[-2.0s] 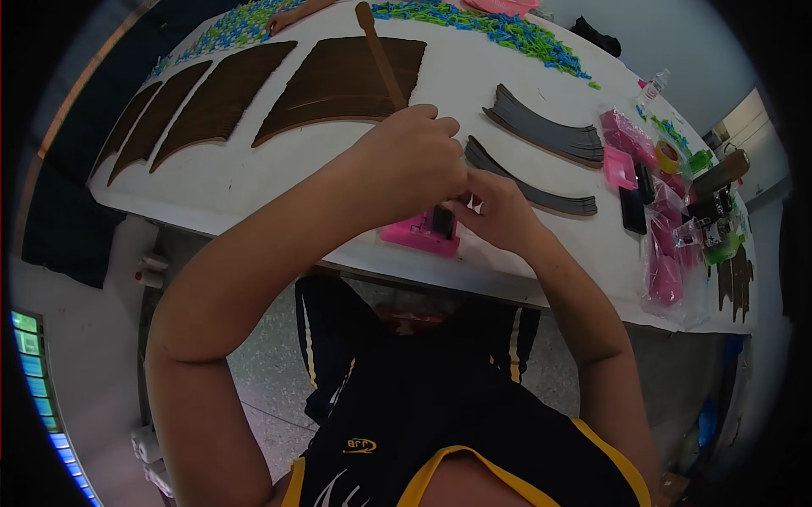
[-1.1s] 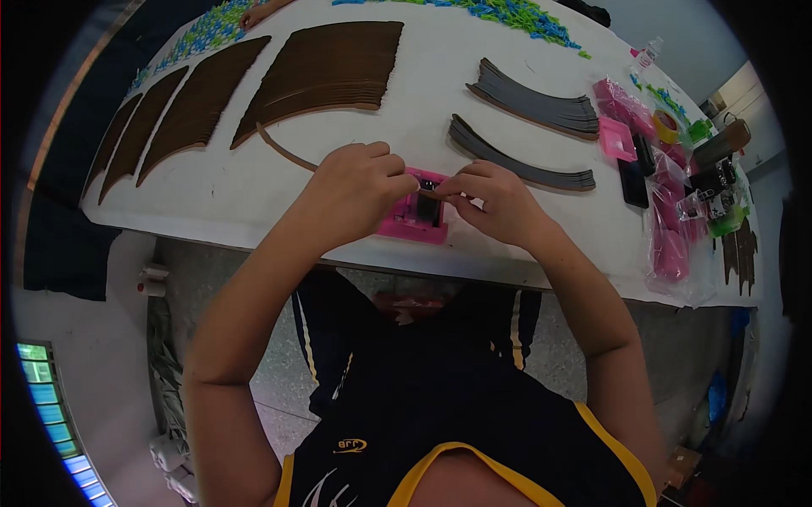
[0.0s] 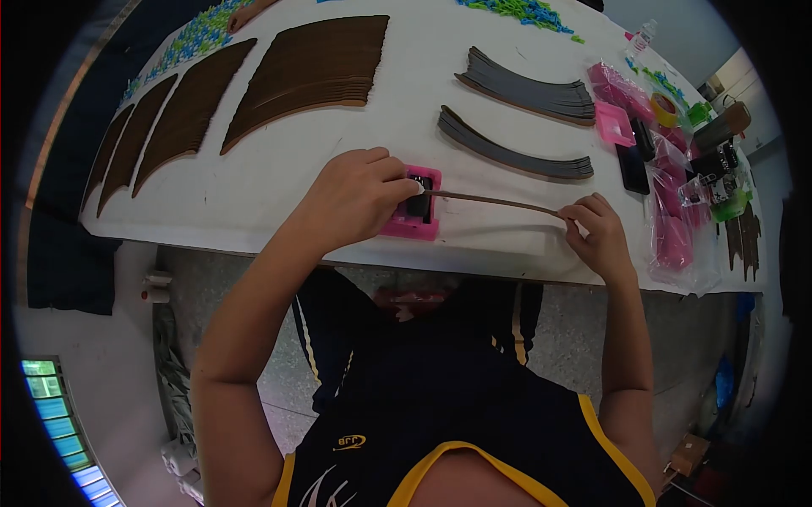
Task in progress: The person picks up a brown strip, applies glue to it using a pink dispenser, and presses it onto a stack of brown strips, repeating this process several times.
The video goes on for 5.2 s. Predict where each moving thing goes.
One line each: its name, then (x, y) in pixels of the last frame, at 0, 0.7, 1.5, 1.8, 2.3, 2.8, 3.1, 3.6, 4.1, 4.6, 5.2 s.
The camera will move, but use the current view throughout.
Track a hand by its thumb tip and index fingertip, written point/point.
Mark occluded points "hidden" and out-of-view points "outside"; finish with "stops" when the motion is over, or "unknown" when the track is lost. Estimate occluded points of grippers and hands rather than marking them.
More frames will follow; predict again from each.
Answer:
curved brown strip: (476, 198) (509, 196) (508, 141) (455, 147) (365, 124) (316, 112) (303, 115) (300, 124) (295, 125) stops
left hand: (391, 196)/(409, 189) (403, 194)/(420, 189) (374, 162)/(378, 139) (305, 159)/(309, 143) (242, 184)/(244, 175) (211, 187)/(213, 179) (237, 161)/(240, 152) (270, 150)/(279, 145) (283, 163)/(276, 152) (286, 153)/(275, 140) (284, 151)/(272, 134)
right hand: (571, 222)/(566, 214) (592, 218)/(586, 206) (644, 135)/(641, 126) (594, 154)/(591, 145) (540, 145)/(511, 116) (441, 109)/(436, 92) (370, 101)/(369, 95) (356, 117)/(363, 114) (369, 132)/(366, 112) (372, 149)/(362, 121) (367, 149)/(363, 115)

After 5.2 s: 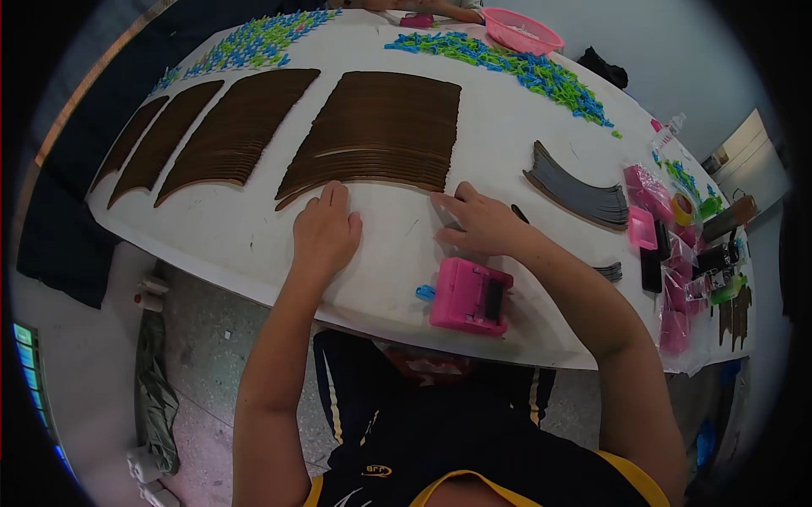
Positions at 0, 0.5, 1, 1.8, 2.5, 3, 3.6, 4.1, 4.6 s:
curved brown strip: hidden hidden hidden hidden (550, 263) (448, 229) (460, 191) (475, 185) (412, 219)
left hand: (353, 217)/(342, 194) (322, 228)/(306, 213) (322, 226)/(304, 210) (320, 224)/(300, 209) (437, 236)/(436, 228) (509, 272)/(515, 271) (498, 276)/(494, 277) (501, 284)/(488, 290) (464, 281)/(468, 285)
right hand: (443, 238)/(438, 198) (481, 223)/(476, 199) (577, 274)/(577, 265) (580, 283)/(583, 279) (592, 283)/(597, 281) (578, 288)/(585, 284) (512, 296)/(516, 287) (497, 295)/(503, 286) (508, 297)/(503, 289)

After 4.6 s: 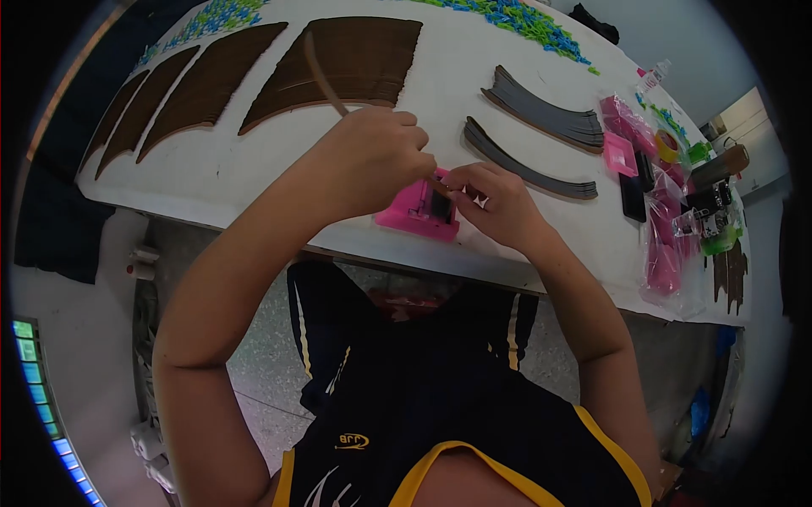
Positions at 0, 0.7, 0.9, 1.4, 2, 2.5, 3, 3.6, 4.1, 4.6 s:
curved brown strip: (344, 113) (336, 164) (337, 163) (498, 208) (517, 211) (560, 169) (518, 158) (463, 137) (419, 91) (328, 112)
left hand: (399, 168)/(403, 172) (412, 198)/(422, 191) (409, 195)/(426, 189) (422, 195)/(433, 191) (421, 192)/(438, 189) (458, 193)/(472, 182) (408, 156)/(415, 140) (337, 140)/(343, 128) (284, 152)/(290, 146) (266, 149)/(270, 140)
right hand: (455, 193)/(447, 181) (480, 208)/(460, 197) (486, 211)/(470, 200) (576, 241)/(572, 231) (586, 242)/(582, 231) (664, 170)/(660, 154) (638, 176)/(638, 161) (614, 178)/(596, 175) (542, 128)/(545, 111) (414, 111)/(413, 107)

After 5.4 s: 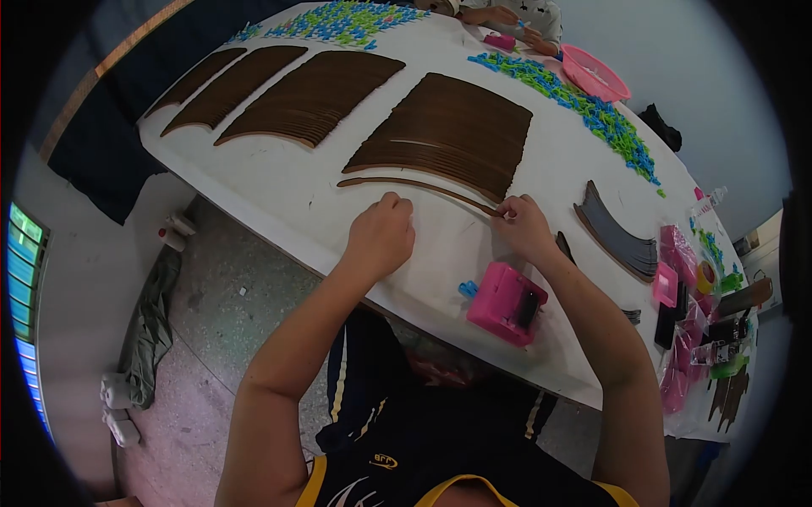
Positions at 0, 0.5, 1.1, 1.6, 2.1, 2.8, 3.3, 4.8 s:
left hand: (406, 225)/(404, 214) (415, 221)/(411, 204) (416, 213)/(412, 196) (418, 206)/(411, 190) (427, 212)/(425, 192) (425, 211)/(424, 188) (426, 211)/(424, 188) (380, 208)/(364, 191)
right hand: (493, 219)/(500, 214) (504, 254)/(497, 230) (498, 249)/(494, 215) (491, 245)/(492, 212) (493, 249)/(493, 214) (492, 250)/(494, 210) (490, 250)/(495, 209) (494, 255)/(496, 210)

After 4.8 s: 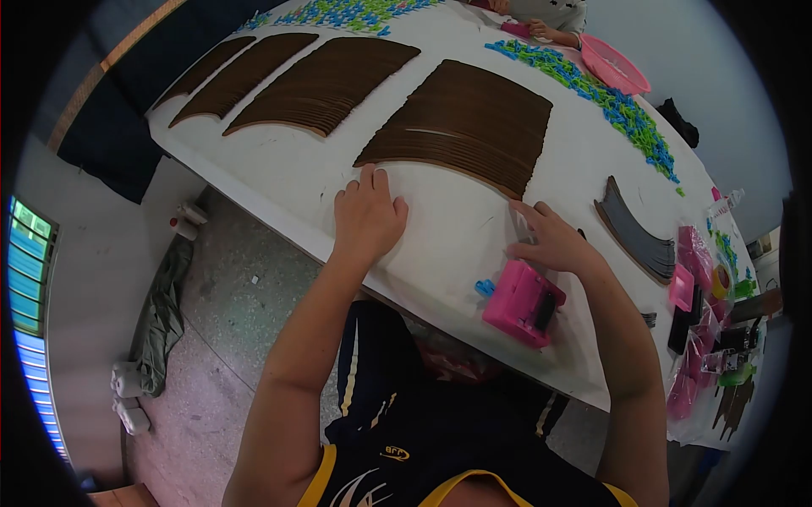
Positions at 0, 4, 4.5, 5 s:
right hand: (513, 252)/(515, 204) (621, 323)/(627, 321) unknown

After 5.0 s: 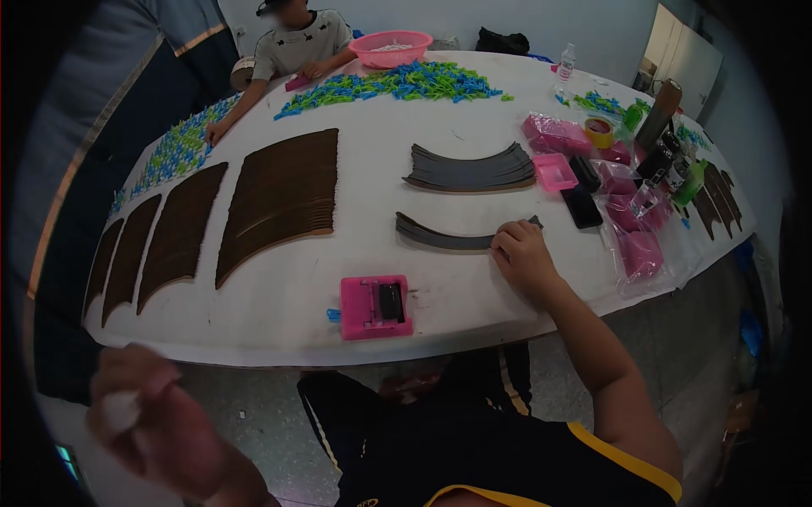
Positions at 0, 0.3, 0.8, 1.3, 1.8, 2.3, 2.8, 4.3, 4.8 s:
curved brown strip: hidden (457, 251) (436, 251) (292, 269) (289, 244) (312, 219) (318, 215) (292, 301) (431, 292)
right hand: (496, 251)/(498, 247) (495, 251)/(497, 247) (464, 245)/(464, 239) (428, 262)/(429, 256) (399, 282)/(399, 274) (390, 295)/(385, 286) (386, 296)/(382, 285) (424, 297)/(409, 293) (520, 285)/(510, 280)

